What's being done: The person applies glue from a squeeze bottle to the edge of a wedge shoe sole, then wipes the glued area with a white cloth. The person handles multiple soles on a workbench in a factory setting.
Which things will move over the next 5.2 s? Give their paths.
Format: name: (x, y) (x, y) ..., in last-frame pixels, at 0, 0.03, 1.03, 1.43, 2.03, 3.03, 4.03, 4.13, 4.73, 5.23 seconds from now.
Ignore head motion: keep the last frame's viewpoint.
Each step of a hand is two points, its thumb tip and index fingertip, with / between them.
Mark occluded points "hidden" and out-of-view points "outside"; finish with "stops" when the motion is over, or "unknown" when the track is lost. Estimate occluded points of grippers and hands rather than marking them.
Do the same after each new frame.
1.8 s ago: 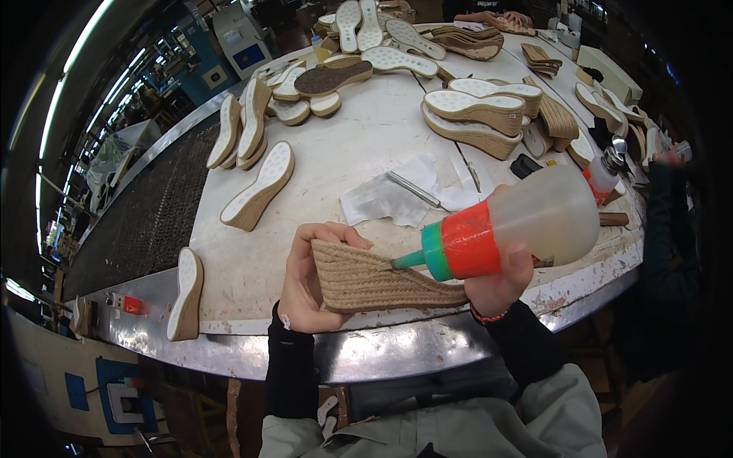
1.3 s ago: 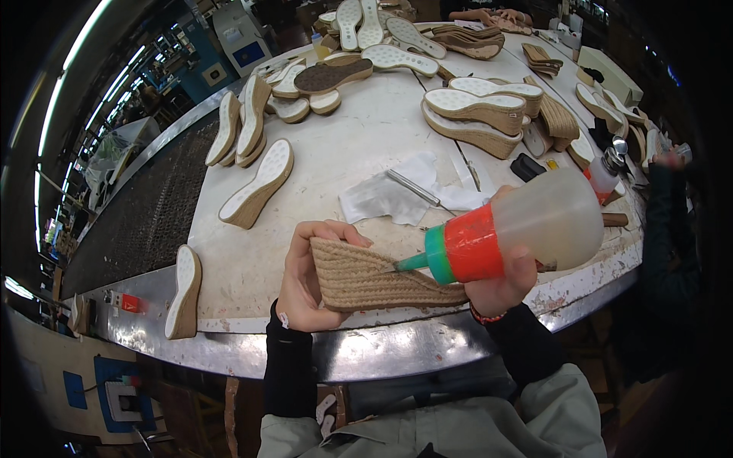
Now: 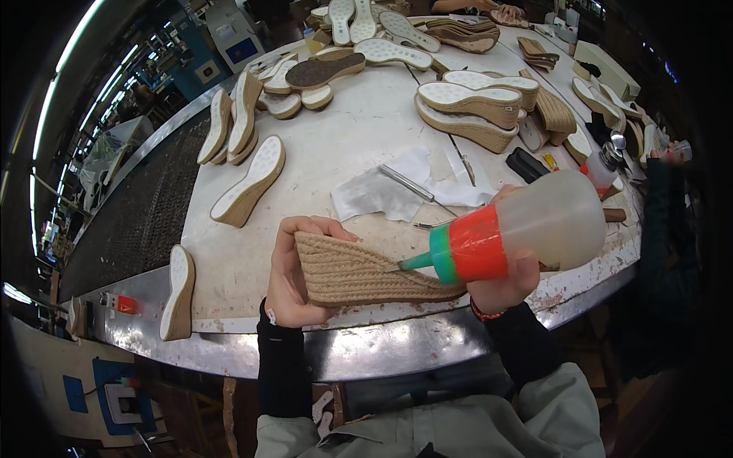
glue squeeze bottle with green nozzle and red label: (514, 231) (515, 231) (527, 218) (515, 233) (519, 237) (532, 240) (529, 247) (528, 243) (522, 190) (501, 172)
jute wedge sole with white top: (366, 276) (366, 275) (356, 271) (354, 271) (354, 272) (353, 270) (357, 269) (358, 266) (365, 276) (325, 310)
left hand: (337, 302)/(317, 234) (336, 301)/(317, 233) (323, 296)/(303, 227) (325, 297)/(302, 227) (325, 296)/(301, 228) (323, 298)/(295, 225) (319, 295)/(299, 224) (320, 295)/(301, 224) (341, 316)/(316, 238) (351, 373)/(289, 272)
right hand: (523, 277)/(519, 197) (520, 279)/(518, 198) (540, 241)/(517, 183) (499, 262)/(503, 197) (507, 277)/(504, 205) (523, 288)/(527, 215) (499, 290)/(511, 215) (505, 281)/(513, 208) (559, 176)/(520, 161) (526, 153)/(496, 158)

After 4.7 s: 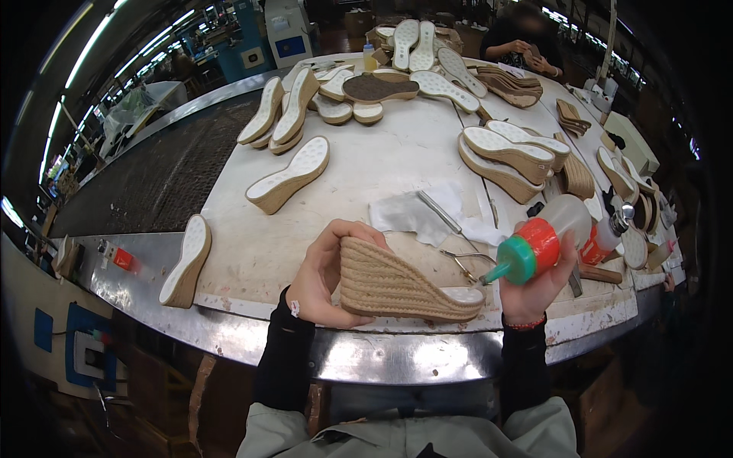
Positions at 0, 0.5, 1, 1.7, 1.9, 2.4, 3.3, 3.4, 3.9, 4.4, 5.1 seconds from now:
glue squeeze bottle with green nozzle and red label: (543, 240) (526, 222) (525, 221) (519, 224) (519, 224) (506, 225) (513, 227) (513, 226) (531, 227) (547, 229) (550, 229)
jute wedge sole with white top: (399, 287) (369, 307) (226, 298) (214, 269) (213, 256) stops
jute wedge sole with white top: (289, 176) (289, 176) (289, 176) (289, 176) (289, 176) (293, 173) (359, 268) (359, 268) (358, 272) (376, 278) (409, 286)
left hand: (368, 320)/(368, 242) (381, 370)/(356, 264) (248, 328)/(198, 276) (224, 302)/(194, 283) (220, 294)/(189, 268) (274, 199)/(267, 173) (332, 222)/(331, 212) (339, 198)/(338, 191) (358, 200)/(345, 185) (347, 205)/(352, 199) (374, 228)/(376, 204)
right hand: (576, 234)/(545, 216) (551, 210)/(524, 209) (549, 209)/(522, 210) (545, 210)/(519, 215) (542, 209)/(517, 214) (530, 209)/(503, 214) (536, 212)/(505, 215) (541, 213)/(510, 215) (557, 218)/(528, 219) (572, 231)/(536, 224) (568, 231)/(538, 224)

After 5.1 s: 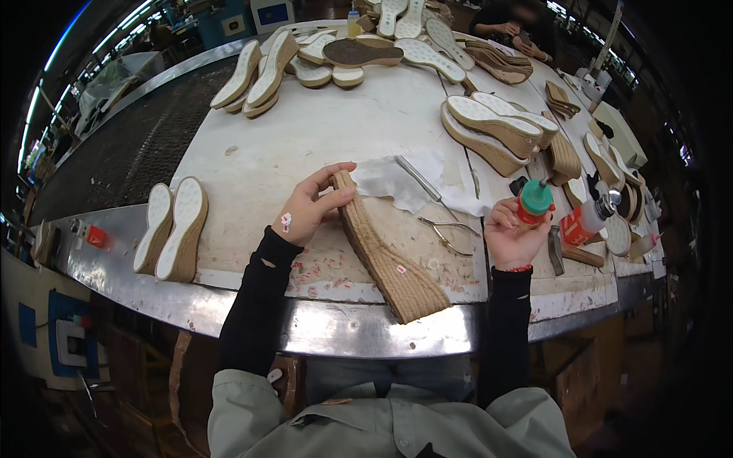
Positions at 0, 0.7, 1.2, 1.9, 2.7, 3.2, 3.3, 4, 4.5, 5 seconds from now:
jute wedge sole with white top: (385, 254) (371, 245) (368, 244) (366, 243) (351, 234) (351, 234) (351, 234) (353, 230) (108, 202) (111, 256)
left hand: (348, 192)/(351, 167) (330, 190)/(330, 152) (328, 192)/(328, 154) (323, 187)/(323, 152) (291, 185)/(277, 150) (491, 335)/(508, 296) (490, 336)/(509, 298) (282, 209)/(303, 178) (106, 240)/(92, 230) (113, 238)/(90, 232)
right hand: (552, 209)/(521, 198) (550, 213)/(511, 196) (559, 210)/(515, 193) (499, 191)/(477, 196) (476, 190)/(458, 196) (511, 190)/(494, 197) (511, 190)/(497, 197) (502, 187)/(496, 196) (489, 187)/(483, 199) (457, 173)/(455, 183)

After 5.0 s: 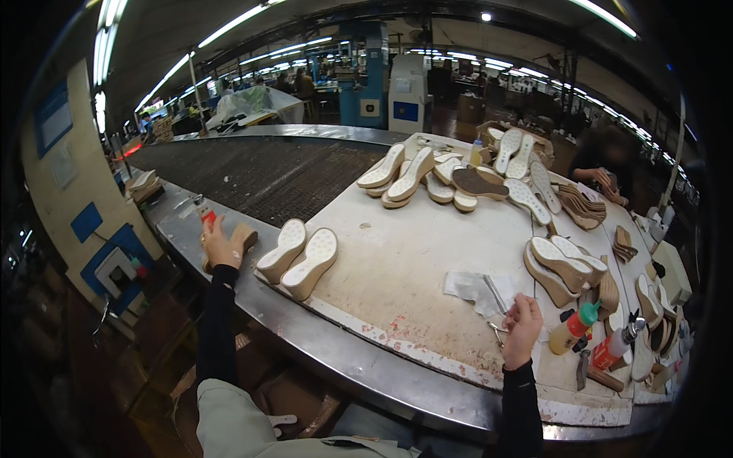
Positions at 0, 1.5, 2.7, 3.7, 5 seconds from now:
jute wedge sole with white top: (411, 174) (424, 200) (445, 308) (458, 327) (452, 336)
jute wedge sole with white top: hidden (414, 194) (418, 222) stops
left hand: (242, 235)/(225, 217) (408, 237)/(399, 217) (426, 263)/(422, 240) (445, 287)/(437, 269) (450, 290)/(440, 276)
right hand: (520, 294)/(517, 301) (445, 327)/(447, 329) (460, 338)/(460, 326) (453, 333)/(458, 319) (455, 333)/(457, 325)

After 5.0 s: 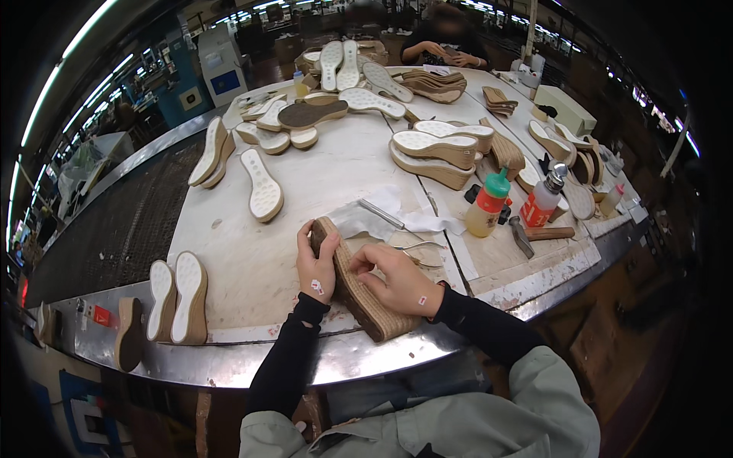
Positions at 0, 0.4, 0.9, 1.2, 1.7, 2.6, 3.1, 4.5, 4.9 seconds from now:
jute wedge sole with white top: (359, 286) (364, 281) (372, 291) (342, 277) (329, 275) (346, 282) stops
left hand: (329, 234)/(314, 223) (337, 228)/(317, 218) (343, 233)/(325, 217) (332, 234)/(315, 219) (294, 226)/(287, 207) (449, 293)/(460, 269) (508, 329)/(513, 319) unknown
right hand: (362, 277)/(358, 268) (365, 265)/(361, 257) (325, 283)/(314, 273) (321, 289)/(319, 283) (520, 281)/(522, 283) (523, 277)/(521, 269) (477, 282)/(480, 272) (529, 276)/(531, 276) (430, 235)/(431, 232)

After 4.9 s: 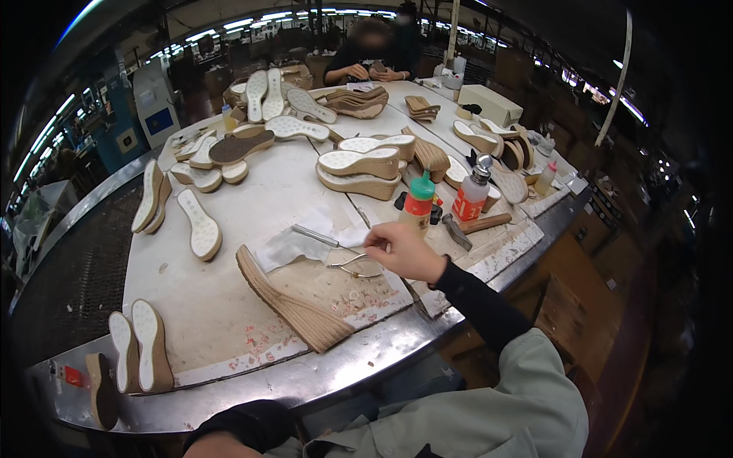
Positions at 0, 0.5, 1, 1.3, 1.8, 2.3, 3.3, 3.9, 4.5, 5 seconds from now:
jute wedge sole with white top: (292, 306) (292, 306) (292, 306) (292, 306) (292, 306) (292, 306) (292, 306) (294, 308) (297, 306) (308, 312)
white cloth: (304, 242) (304, 242) (298, 242) (305, 245) (311, 238) (319, 238) (535, 208) (501, 246) (503, 241) (502, 240)
awl with silver metal handle: (316, 236) (315, 199) (367, 200) stops
right hand: (370, 250)/(371, 247) (326, 212)/(327, 203) (324, 236)/(322, 228) (324, 229)/(323, 222) (326, 237)/(323, 212) (334, 231)/(328, 214) (598, 123)/(582, 104) (486, 168)/(493, 161) stops

